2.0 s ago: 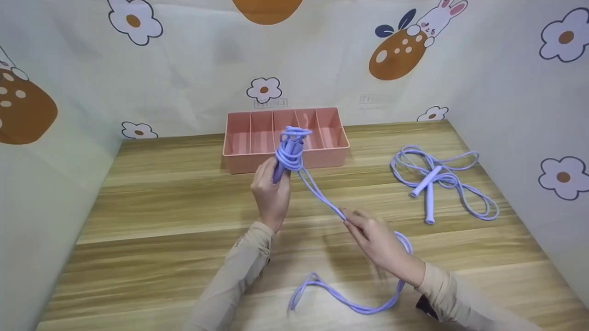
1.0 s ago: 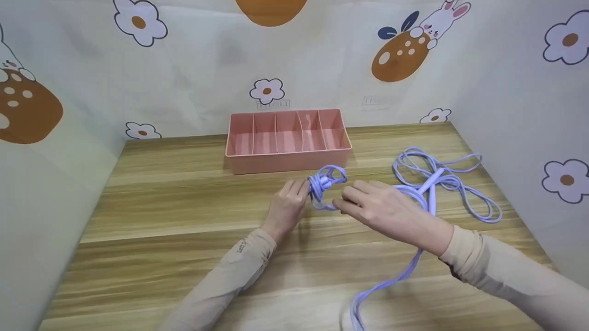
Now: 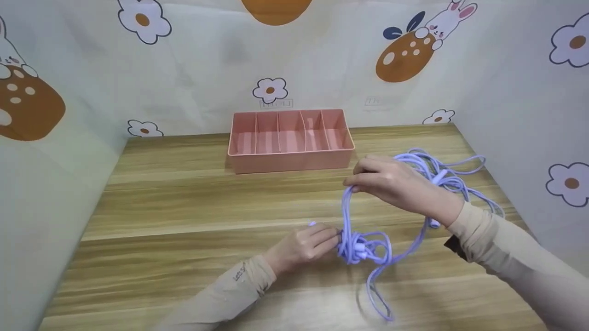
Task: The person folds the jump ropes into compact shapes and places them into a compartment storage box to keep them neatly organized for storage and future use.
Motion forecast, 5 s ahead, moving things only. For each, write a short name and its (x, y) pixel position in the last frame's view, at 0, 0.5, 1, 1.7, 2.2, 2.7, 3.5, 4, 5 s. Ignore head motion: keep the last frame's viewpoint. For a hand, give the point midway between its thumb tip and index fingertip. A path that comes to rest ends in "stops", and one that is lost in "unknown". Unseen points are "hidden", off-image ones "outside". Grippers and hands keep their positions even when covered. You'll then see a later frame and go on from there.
purple jump rope: (353, 247) (363, 244) (338, 198) (306, 167) (292, 161) (304, 172) (343, 225) (353, 254) (334, 194)
left hand: (334, 240) (340, 237) (323, 203) (294, 177) (281, 170) (291, 180) (325, 217) (333, 245) (326, 202)
right hand: (345, 189) (343, 187) (337, 201) (339, 216) (335, 231) (337, 231) (349, 208) (343, 215) (335, 211)

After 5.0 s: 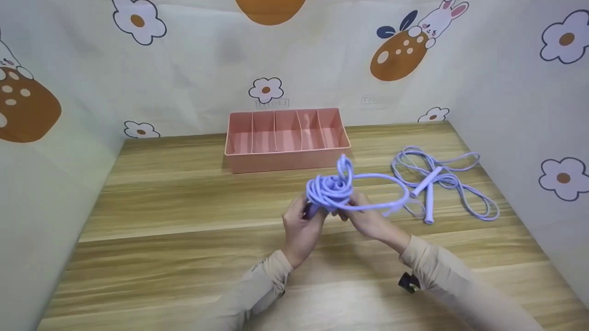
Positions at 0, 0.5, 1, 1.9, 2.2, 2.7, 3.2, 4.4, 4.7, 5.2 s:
purple jump rope: (329, 191) (307, 172) (296, 167) (319, 181) (333, 199) (351, 234) (350, 230) (312, 173) stops
left hand: (322, 199) (308, 181) (296, 180) (303, 190) (317, 204) (335, 231) (328, 230) (300, 181) stops
right hand: (331, 209) (324, 210) (336, 229) (358, 216) (355, 198) (348, 177) (347, 184) (331, 205) (333, 215) (336, 223)

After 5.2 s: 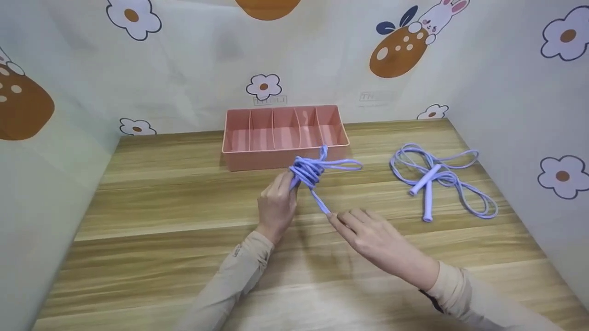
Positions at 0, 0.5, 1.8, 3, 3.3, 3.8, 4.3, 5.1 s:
purple jump rope: (307, 171) (322, 189) (337, 220) (327, 206) (315, 192) (309, 185) (326, 193) (334, 210)
left hand: (294, 180) (304, 194) (317, 221) (308, 211) (300, 200) (296, 195) (307, 202) (313, 214)
right hand: (334, 222) (341, 223) (330, 198) unknown

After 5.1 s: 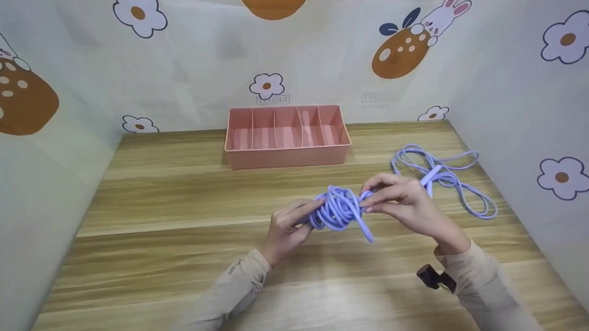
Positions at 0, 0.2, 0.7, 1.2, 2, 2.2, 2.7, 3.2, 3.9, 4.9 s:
purple jump rope: (337, 208) (333, 204) (337, 208) (340, 216) (341, 217) (337, 217) (342, 223) (333, 202) (329, 178) (316, 158)
left hand: (316, 211) (315, 208) (315, 213) (320, 221) (321, 220) (319, 220) (323, 220) (318, 205) (310, 186) (302, 168)
right hand: (360, 211) (357, 203) (358, 197) (361, 205) (361, 209) (363, 215) (364, 226) (358, 210) (357, 189) (334, 145)

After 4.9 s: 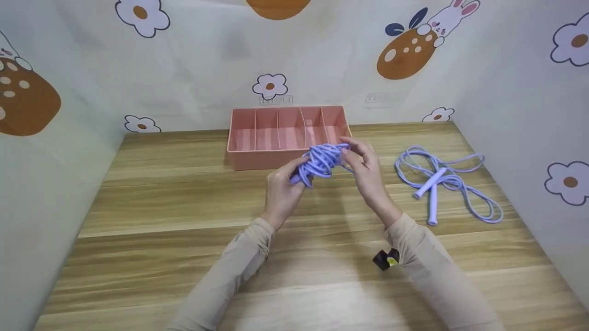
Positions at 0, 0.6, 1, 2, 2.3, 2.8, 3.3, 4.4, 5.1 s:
purple jump rope: (319, 161) (309, 146) (300, 132) (296, 119) (294, 116) (292, 120) (293, 122) stops
left hand: (305, 170) (294, 158) (289, 147) (286, 133) (286, 131) (286, 132) (285, 133) (281, 131) (309, 158)
right hand: (338, 148) (330, 137) (308, 135) (301, 114) (299, 111) (296, 119) (295, 123) (311, 133) (367, 163)

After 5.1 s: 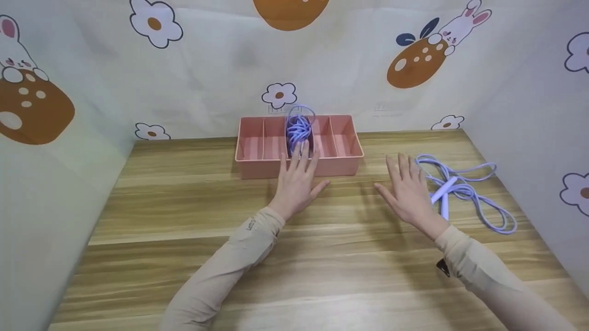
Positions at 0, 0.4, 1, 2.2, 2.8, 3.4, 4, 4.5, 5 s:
purple jump rope: (449, 188) (449, 188) (449, 188) (449, 188) (451, 187) (447, 190) (440, 193) (434, 195) (423, 195)
left hand: (320, 167) (340, 181) (367, 195) (446, 225) (448, 222) (434, 220) (419, 215) (406, 209) (385, 205)
right hand: (378, 173) (401, 187) (417, 200) (456, 197) (459, 199) (458, 201) (456, 203) (450, 204) (449, 202)

